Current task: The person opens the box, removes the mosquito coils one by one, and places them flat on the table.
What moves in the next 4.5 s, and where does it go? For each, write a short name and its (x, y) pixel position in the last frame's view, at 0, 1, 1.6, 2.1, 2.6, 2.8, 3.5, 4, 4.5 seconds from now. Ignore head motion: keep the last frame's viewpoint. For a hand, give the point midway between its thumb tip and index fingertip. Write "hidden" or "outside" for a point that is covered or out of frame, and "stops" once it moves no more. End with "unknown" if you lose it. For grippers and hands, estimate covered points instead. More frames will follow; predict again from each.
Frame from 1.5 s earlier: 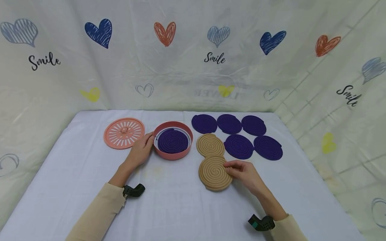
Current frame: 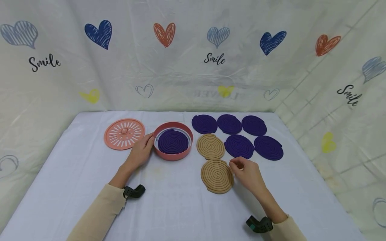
right hand: (236, 164) (224, 146) (213, 141) (205, 135) (198, 133) (195, 132) (188, 132) (184, 132) (182, 133)

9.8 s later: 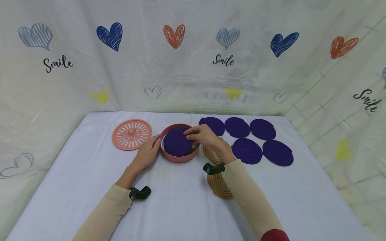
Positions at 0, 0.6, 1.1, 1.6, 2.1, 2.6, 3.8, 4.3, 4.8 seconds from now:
purple mosquito coil: (179, 141) (179, 138) (184, 137) (192, 138) (205, 141) (215, 142) (242, 154) (252, 164) (257, 170)
right hand: (190, 136) (192, 135) (198, 134) (207, 136) (220, 140) (231, 142) (259, 155) (268, 164) (273, 173)

